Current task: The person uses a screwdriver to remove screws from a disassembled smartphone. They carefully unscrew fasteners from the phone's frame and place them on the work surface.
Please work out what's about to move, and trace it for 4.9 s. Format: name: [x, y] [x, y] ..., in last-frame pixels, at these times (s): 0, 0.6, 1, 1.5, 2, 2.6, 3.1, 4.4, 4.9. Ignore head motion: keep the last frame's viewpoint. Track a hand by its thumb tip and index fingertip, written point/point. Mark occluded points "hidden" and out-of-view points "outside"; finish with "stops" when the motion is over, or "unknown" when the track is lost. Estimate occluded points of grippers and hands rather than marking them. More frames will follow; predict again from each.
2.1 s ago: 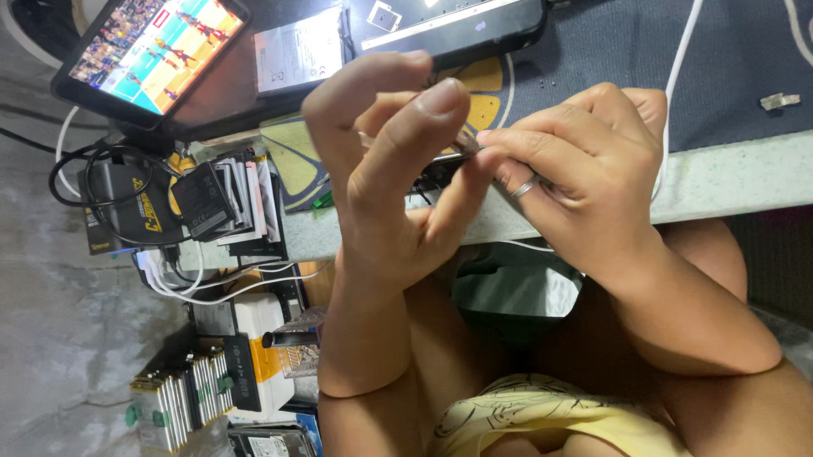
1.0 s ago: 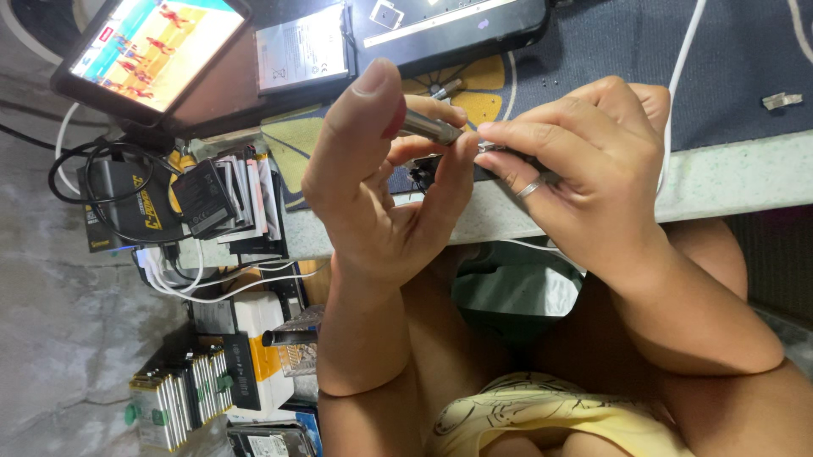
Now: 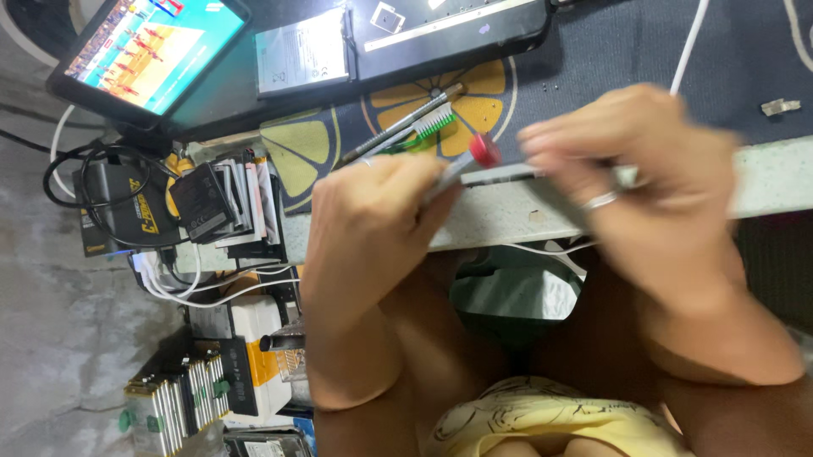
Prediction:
silver screwdriver with red cap: [447, 178] [471, 210] [466, 210] [439, 189] [358, 137] [433, 144] [459, 146] [521, 132] [532, 97]
white smartphone screen assembly: [498, 175] [523, 180] [516, 181] [509, 168] [495, 158] [499, 155] [499, 153] [529, 150] [575, 145]
left hand: [457, 185]/[438, 179] [459, 218]/[437, 225] [454, 214]/[430, 224] [441, 197]/[426, 192] [378, 138]/[366, 116] [462, 156]/[378, 103] [490, 160]/[401, 98] [533, 140]/[517, 79] [556, 152]/[555, 87]
right hand: [544, 151]/[557, 141] [599, 81]/[602, 73] [597, 83]/[598, 76] [607, 75]/[615, 59] [528, 156]/[543, 113] [525, 158]/[531, 139] [523, 156]/[527, 136] [531, 159]/[541, 143] [542, 157]/[536, 128]

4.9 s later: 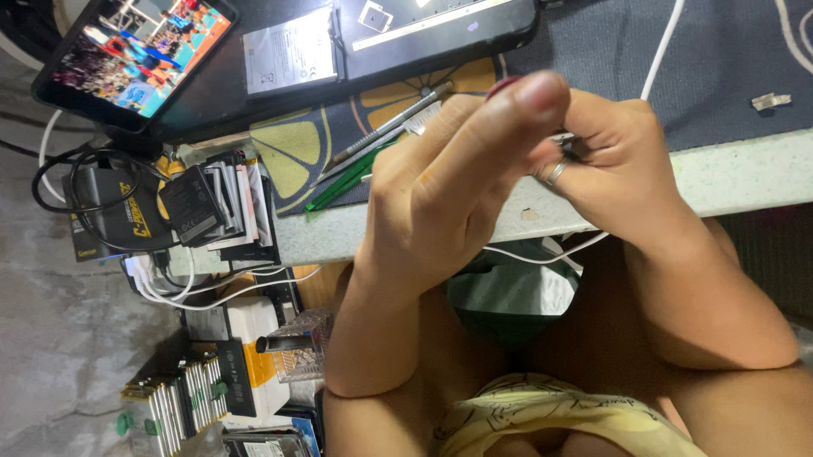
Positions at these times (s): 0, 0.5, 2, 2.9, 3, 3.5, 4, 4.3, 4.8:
silver screwdriver with red cap: [511, 96] [514, 130] [506, 129] [465, 116] [422, 114] [462, 218] [458, 218] [456, 215] [421, 163]
white smartphone screen assembly: [559, 143] [486, 151] [474, 153] [458, 158] [484, 150] [486, 174] [463, 170] [464, 173] [459, 146]
left hand: [537, 150]/[531, 86] [531, 143]/[510, 78] [510, 143]/[493, 80] [505, 133]/[421, 58] [470, 129]/[373, 46] [440, 211]/[431, 216] [433, 215]/[426, 216] [428, 214]/[416, 224] [396, 163]/[402, 153]
right hand: [527, 155]/[521, 127] [515, 157]/[521, 136] [515, 155]/[518, 135] [513, 156]/[515, 147] [513, 156]/[515, 147] [563, 139]/[566, 123] [558, 88]/[560, 77] [564, 93]/[568, 74] [539, 172]/[544, 112]

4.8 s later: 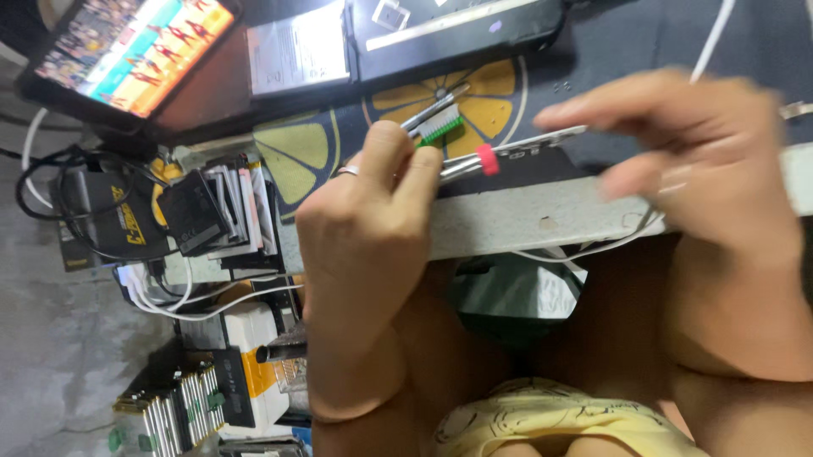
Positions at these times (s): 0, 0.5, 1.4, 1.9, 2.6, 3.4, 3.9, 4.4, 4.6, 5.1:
silver screwdriver with red cap: [450, 169] [444, 172] [539, 143] [538, 141] [567, 145] hidden hidden [590, 132] [586, 119] [571, 97]
white smartphone screen assembly: [493, 151] [511, 155] [521, 147] [517, 149] [525, 148] [490, 160] [497, 168] [498, 157] [499, 147] [492, 146]
left hand: [421, 169]/[429, 159] [436, 169]/[435, 158] [534, 162]/[508, 98] [532, 155]/[521, 98] [553, 153]/[557, 97] [609, 136]/[659, 71] [592, 123]/[629, 80] [589, 123]/[609, 61] [577, 140]/[583, 56] [575, 124]/[546, 42]
right hand: [580, 180]/[584, 113] [549, 155]/[545, 132] [541, 152]/[550, 139] [544, 150]/[551, 135] [548, 149]/[552, 139] [557, 147]/[554, 123] [540, 139]/[561, 126] [553, 154]/[555, 121] [554, 149]/[548, 121] [555, 149]/[548, 122]

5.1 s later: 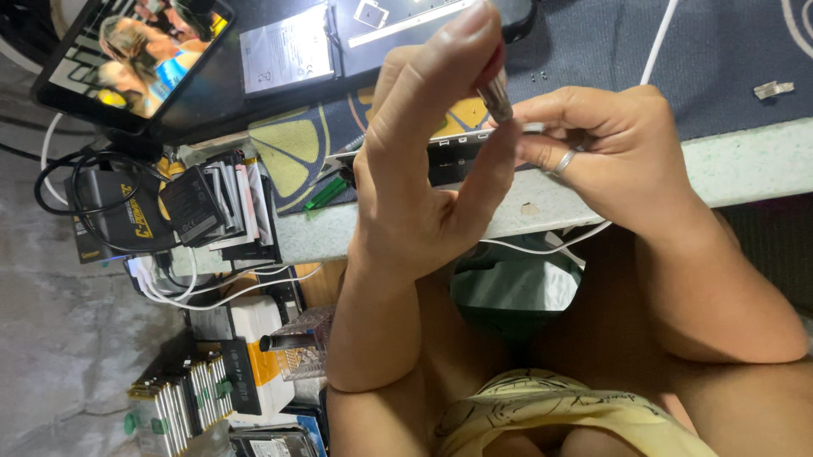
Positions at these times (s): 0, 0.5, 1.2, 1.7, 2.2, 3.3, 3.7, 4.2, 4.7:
silver screwdriver with red cap: [495, 94] [465, 92] [344, 148] [448, 215] [442, 206] [391, 133] [362, 136] [366, 131] [349, 125]
white smartphone screen assembly: [457, 145] [456, 144] [460, 148] [431, 180] [417, 172] [445, 124] [465, 123] stops
left hand: [511, 118]/[457, 48] [495, 125]/[405, 48] [425, 140]/[315, 67] [422, 216]/[418, 213] [414, 219]/[407, 214] [394, 135]/[382, 123] [385, 145]/[380, 128] [388, 149]/[378, 131] [365, 149]/[366, 143]
right hand: [515, 145]/[507, 120] [510, 151]/[507, 118] [526, 133]/[530, 122] [554, 82]/[562, 79] [548, 86]/[530, 73] [502, 117]/[502, 78] [517, 99]/[527, 75] [514, 94]/[521, 80] [517, 102]/[526, 91]

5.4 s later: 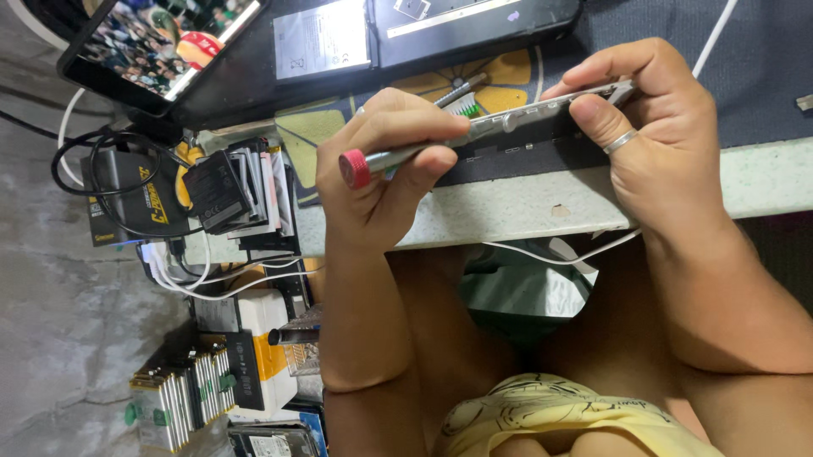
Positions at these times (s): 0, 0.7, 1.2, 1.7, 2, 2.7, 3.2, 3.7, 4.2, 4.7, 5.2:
silver screwdriver with red cap: [413, 151] [421, 145] [407, 107] [405, 91] [395, 95] [393, 95] [396, 92] [396, 89] stops
white smartphone screen assembly: [514, 119] [515, 111] [517, 124] [511, 125] [505, 125] [507, 131] [510, 131] [507, 128] [506, 133] [506, 135] [508, 126]
left hand: [451, 160]/[447, 122] [470, 154]/[454, 117] [417, 115]/[424, 90] [426, 90]/[415, 79] [418, 89]/[414, 82] [421, 96]/[420, 88] [423, 92]/[423, 86] [421, 93]/[419, 84] [423, 95]/[420, 90] [424, 99]/[419, 92] [422, 96]/[418, 85]
right hand: [569, 99]/[579, 77] [623, 81]/[615, 58] [605, 73]/[630, 22] [602, 84]/[628, 21] [596, 85]/[633, 36] [599, 90]/[662, 29] [605, 88]/[675, 30] [602, 83]/[659, 33] [599, 91]/[667, 34] [596, 87]/[660, 33] [594, 89]/[647, 49]

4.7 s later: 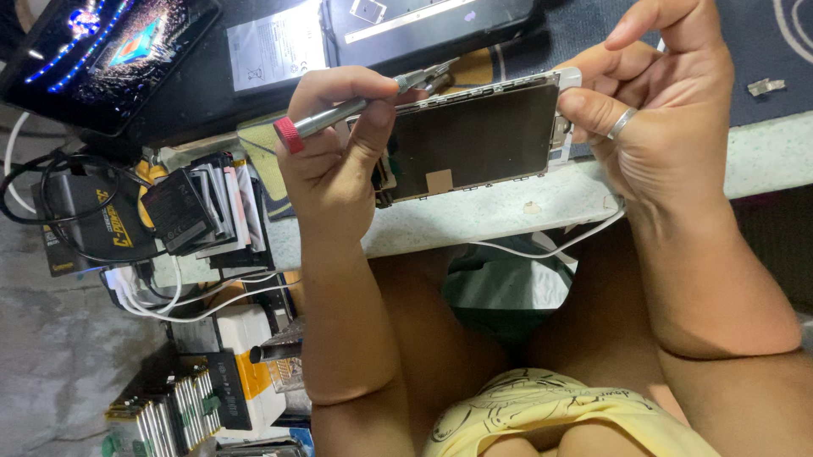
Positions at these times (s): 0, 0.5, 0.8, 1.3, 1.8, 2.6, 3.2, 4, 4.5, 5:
silver screwdriver with red cap: [356, 104] [354, 99] [443, 228] [467, 210] [248, 171] [448, 229] [460, 207] [428, 90] [454, 117] [461, 92]
white smartphone screen assembly: [476, 140] [477, 131] [577, 181] [606, 143] [605, 210] [525, 226] [521, 225] [514, 220] stops
left hand: [389, 108]/[384, 101] [387, 105]/[382, 94] [470, 223]/[476, 196] [491, 201]/[489, 183] [283, 163]/[251, 148] [470, 239]/[465, 213] [464, 227]/[469, 200] [480, 106]/[385, 46] [474, 130]/[436, 83] [493, 123]/[455, 92]
right hand: [563, 86]/[622, 30] [561, 89]/[610, 47] [606, 105]/[679, 32] [579, 173]/[618, 94] [596, 188]/[593, 103] [505, 218]/[503, 133] [508, 211]/[520, 134] [497, 203]/[516, 122] [500, 206]/[499, 131] [502, 205]/[498, 134]

